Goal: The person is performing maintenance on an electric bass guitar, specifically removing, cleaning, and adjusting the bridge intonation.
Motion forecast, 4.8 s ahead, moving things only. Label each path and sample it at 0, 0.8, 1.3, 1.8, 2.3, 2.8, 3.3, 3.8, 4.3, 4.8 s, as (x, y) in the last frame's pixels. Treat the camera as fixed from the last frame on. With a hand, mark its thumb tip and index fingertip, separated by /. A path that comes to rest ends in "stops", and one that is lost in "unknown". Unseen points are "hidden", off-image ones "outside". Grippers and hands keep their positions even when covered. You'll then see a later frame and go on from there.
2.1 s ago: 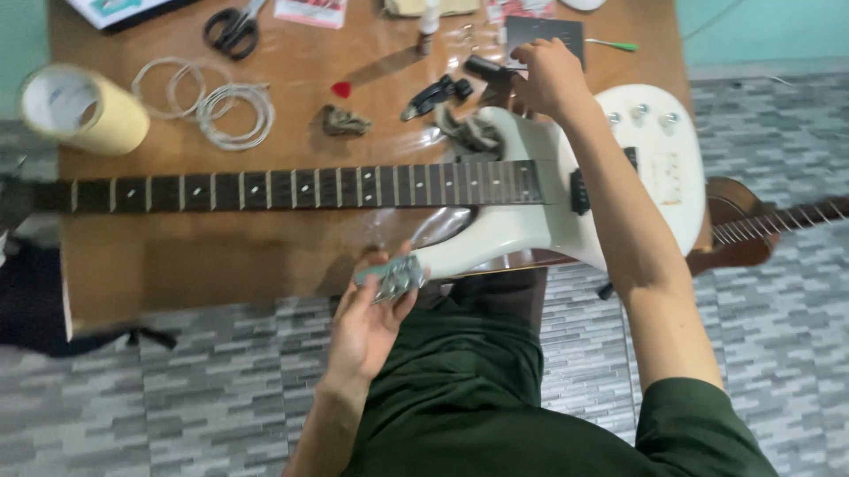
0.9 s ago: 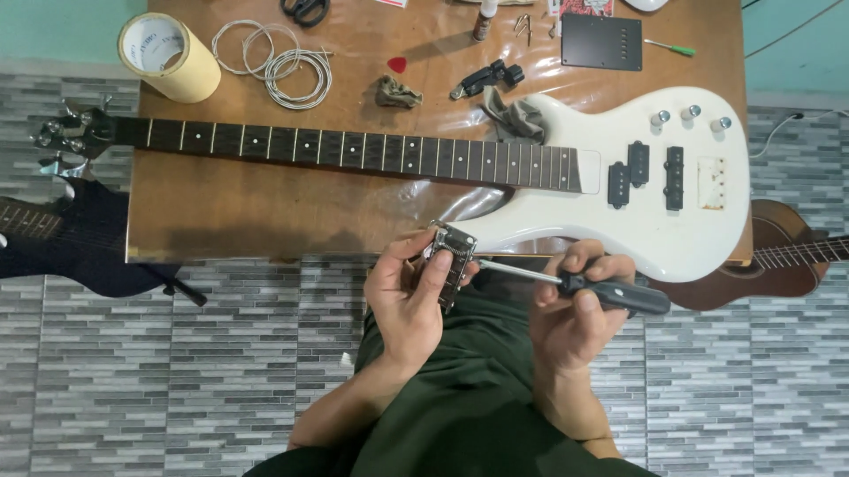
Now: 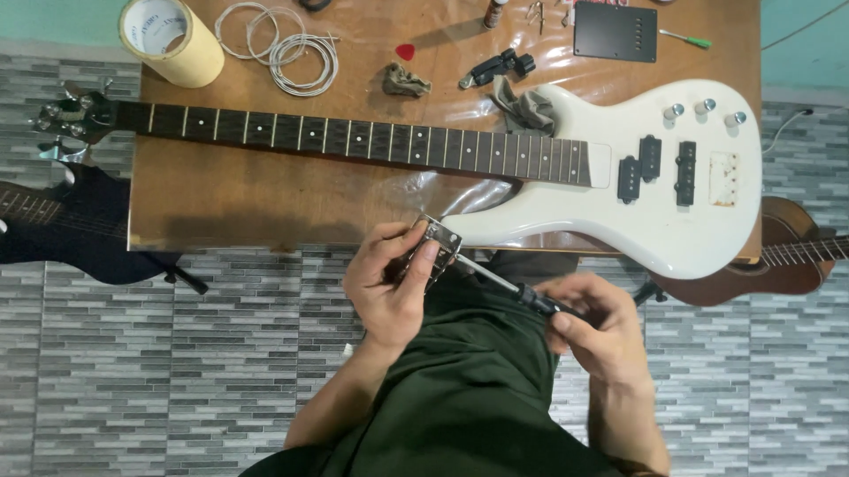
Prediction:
chrome bass bridge: (432, 250) (420, 249) (387, 233) (392, 238) (396, 240) (394, 244) (395, 253) (398, 253) (405, 261) (411, 267)
black-handled screwdriver: (533, 298) (516, 280) (474, 234) (491, 259) (493, 266) (492, 269) (504, 282) (498, 279) (513, 303) (522, 305)
left hand: (437, 243)/(423, 224) (422, 234)/(412, 225) (364, 221)/(372, 212) (390, 235)/(379, 222) (386, 240)/(380, 226) (382, 231)/(386, 234) (382, 238)/(386, 247) (376, 249)/(385, 239) (386, 259)/(387, 250) (389, 270)/(388, 256)
right hand: (554, 320)/(551, 294) (524, 292)/(543, 269) (497, 244)/(504, 220) (540, 265)/(536, 248) (529, 273)/(528, 257) (549, 274)/(518, 263) (516, 302)/(563, 268) (556, 290)/(530, 278) (536, 325)/(570, 310) (547, 331)/(582, 298)

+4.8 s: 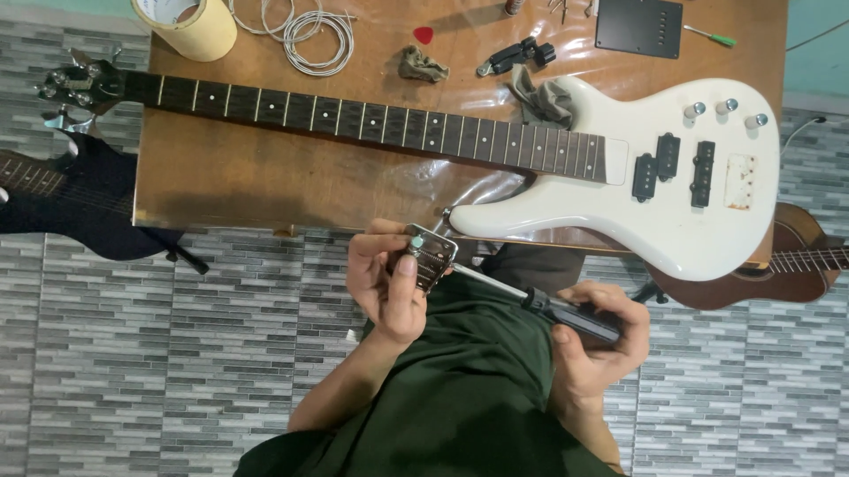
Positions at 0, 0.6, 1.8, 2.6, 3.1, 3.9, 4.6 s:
chrome bass bridge: (428, 257) (425, 201) (452, 23) (452, 31) (450, 19) (454, 16) (452, 24)
black-handled screwdriver: (537, 302) (524, 228) (524, 42) (524, 48) stops
left hand: (406, 259)/(406, 244) (428, 187)/(412, 186) outside/(440, 3) outside/(435, 17) outside/(433, 5) outside outside/(435, 9)
right hand: (561, 329)/(598, 298) (561, 237)/(570, 217) (525, 48)/(525, 47) (532, 65)/(539, 49) (525, 59)/(529, 45) (534, 73)/(541, 47) (534, 75)/(545, 43)

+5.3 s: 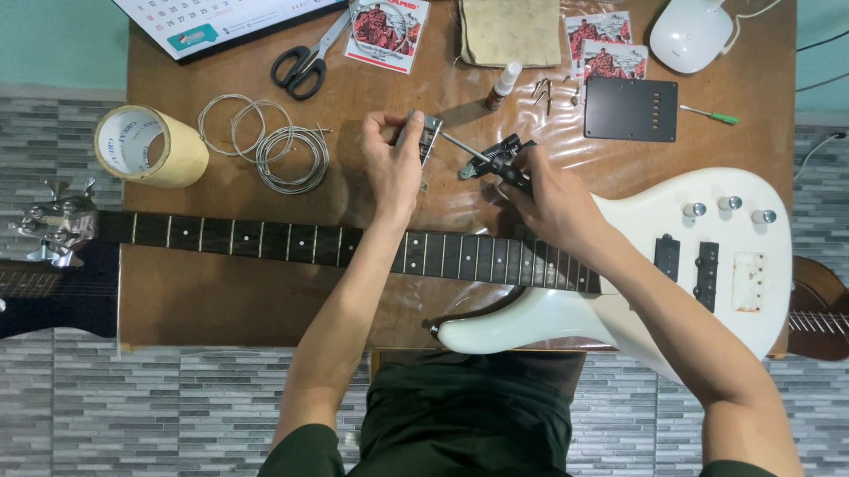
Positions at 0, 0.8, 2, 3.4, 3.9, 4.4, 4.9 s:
left hand: (422, 113)/(407, 120) (425, 111)/(420, 100) (425, 114)/(424, 105) (428, 107)/(428, 103) (426, 107)/(428, 106) (431, 109)/(431, 105) (426, 114)/(433, 101)
right hand: (509, 192)/(519, 165) (511, 184)/(521, 153) (517, 190)/(527, 164) (517, 190)/(526, 163) (519, 178)/(527, 156) (522, 185)/(531, 160) (528, 179)/(533, 161)

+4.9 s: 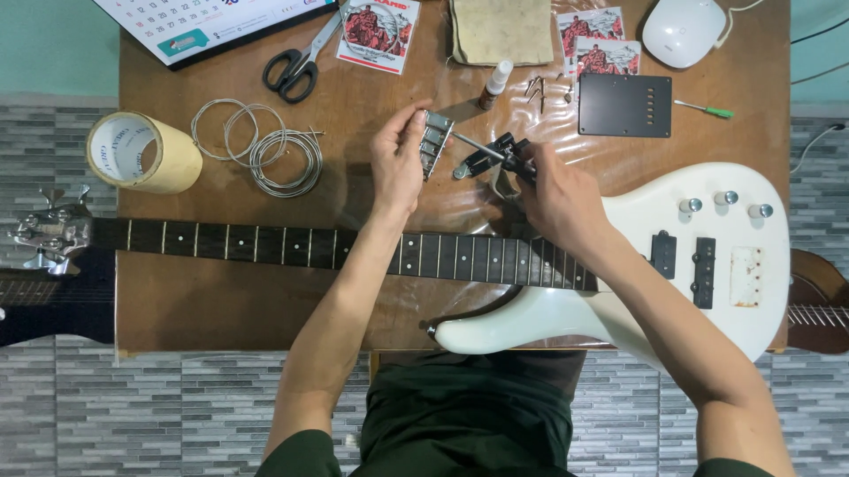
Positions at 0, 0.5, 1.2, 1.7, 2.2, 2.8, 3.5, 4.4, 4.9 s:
chrome bass bridge: (434, 142) (459, 165) (491, 191) (523, 204) (452, 153) (456, 157) (454, 157) (447, 167) (441, 162)
black-handled screwdriver: (509, 162) (473, 139) (517, 152) (536, 161) (540, 207) (541, 202) (535, 188) (526, 181) (519, 176)
left hand: (420, 114)/(426, 101) (454, 134)/(467, 117) (516, 187)/(510, 151) (527, 223)/(531, 204) (447, 128)/(440, 107) (452, 130)/(449, 111) (450, 126)/(443, 112) (445, 136)/(438, 128) (446, 135)/(440, 130)
right hand: (523, 178)/(528, 159) (479, 157)/(478, 142) (512, 186)/(516, 172) (516, 196)/(518, 180) (558, 210)/(540, 215) (556, 208)/(538, 210) (548, 203)/(554, 172) (554, 193)/(566, 176) (543, 178)/(555, 157)

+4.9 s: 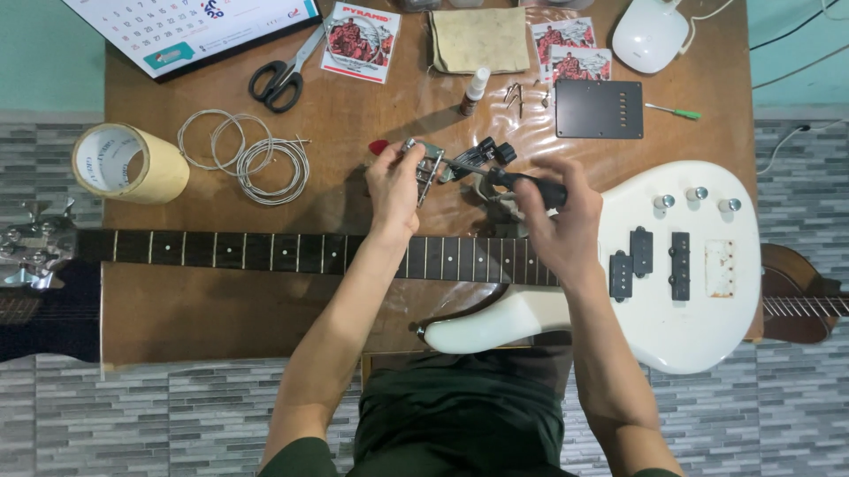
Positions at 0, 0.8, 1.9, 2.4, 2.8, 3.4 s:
black-handled screwdriver: (500, 178) (511, 190) (509, 207) (508, 193) (514, 182) (502, 177)
left hand: (430, 142)/(424, 137) (427, 142)/(425, 138) (433, 141)/(426, 127) (425, 134)/(428, 122) (431, 159)/(423, 121) (415, 139)/(417, 126)
right hand: (523, 179)/(533, 159) (540, 193)/(542, 187) (519, 211)/(516, 230) (519, 216)/(533, 193) (519, 197)/(520, 175) (520, 194)/(527, 176)

